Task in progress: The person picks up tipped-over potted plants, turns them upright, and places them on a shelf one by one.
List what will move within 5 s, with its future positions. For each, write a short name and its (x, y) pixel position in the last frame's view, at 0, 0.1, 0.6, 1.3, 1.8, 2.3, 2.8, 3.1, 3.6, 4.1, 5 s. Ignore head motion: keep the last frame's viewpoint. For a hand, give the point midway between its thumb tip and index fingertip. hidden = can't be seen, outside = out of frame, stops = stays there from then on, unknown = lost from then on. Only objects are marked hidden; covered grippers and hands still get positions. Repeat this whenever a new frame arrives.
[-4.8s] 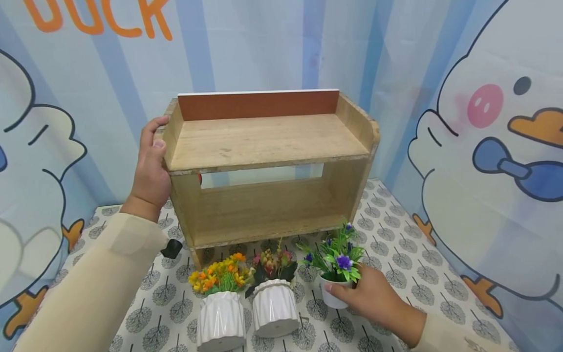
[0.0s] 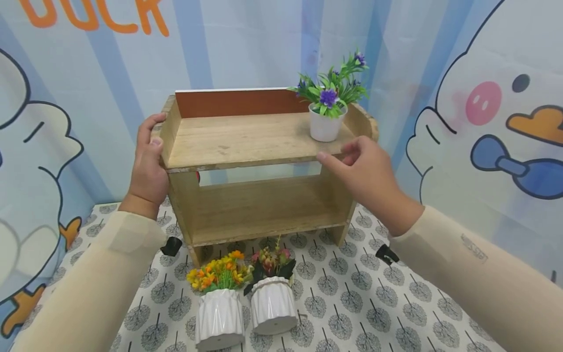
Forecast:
pink roses in ribbed white pot: (273, 288) (273, 288) (273, 288) (273, 288) (273, 288) (273, 289) (273, 289) (273, 289) (278, 292) (279, 277) (273, 207)
right hand: (325, 157) (323, 166) (298, 218) (280, 262) (281, 277) (276, 287) (273, 284) (274, 287) (276, 290) (275, 270) (272, 211)

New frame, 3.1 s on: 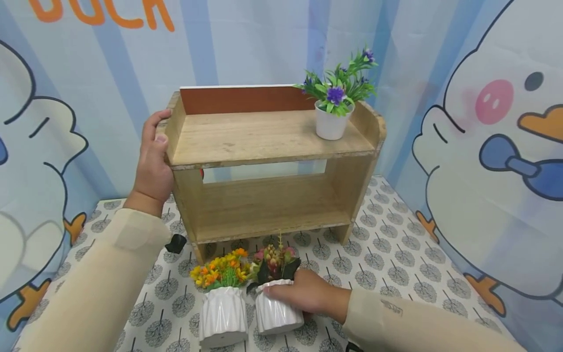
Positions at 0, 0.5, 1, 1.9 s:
pink roses in ribbed white pot: (277, 287) (282, 291) (283, 276) (279, 206)
right hand: (278, 285) (279, 289) (279, 269) (277, 209)

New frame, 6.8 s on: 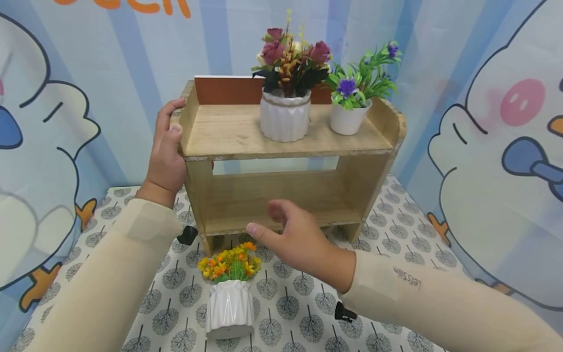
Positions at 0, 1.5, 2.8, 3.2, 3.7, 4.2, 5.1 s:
yellow-orange flowers in ribbed white pot: (230, 290) (230, 290) (231, 296) (235, 293) (244, 284) (245, 252) (250, 160)
right hand: (260, 211) (237, 287) (240, 291) (239, 288) (243, 286) (246, 256) (253, 176)

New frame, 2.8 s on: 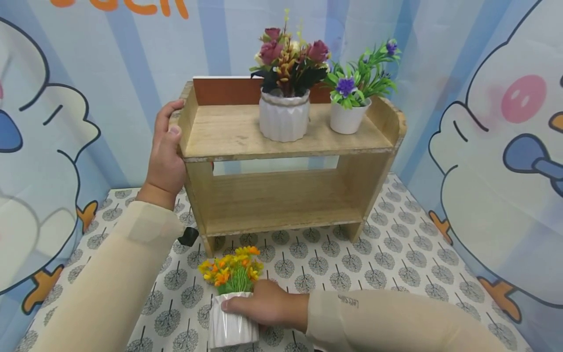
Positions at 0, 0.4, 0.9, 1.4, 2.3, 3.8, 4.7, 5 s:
yellow-orange flowers in ribbed white pot: (232, 297) (236, 294) (244, 285) (245, 253) (249, 161) (240, 112) (233, 99) (232, 97)
right hand: (241, 291) (240, 289) (244, 286) (246, 256) (252, 177) (244, 131) (234, 119) (233, 119)

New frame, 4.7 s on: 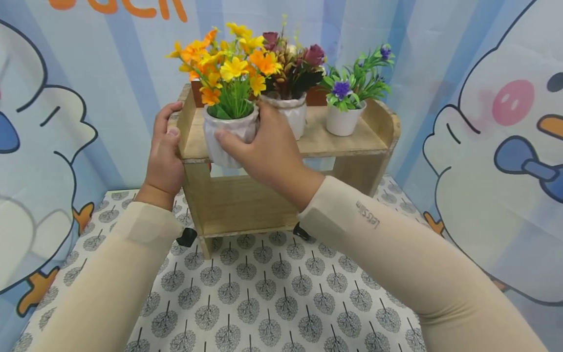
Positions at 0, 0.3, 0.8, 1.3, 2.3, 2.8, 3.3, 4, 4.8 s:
yellow-orange flowers in ribbed white pot: (231, 101) (231, 99) (228, 97) (226, 95) (221, 90) (220, 88) (219, 87) stops

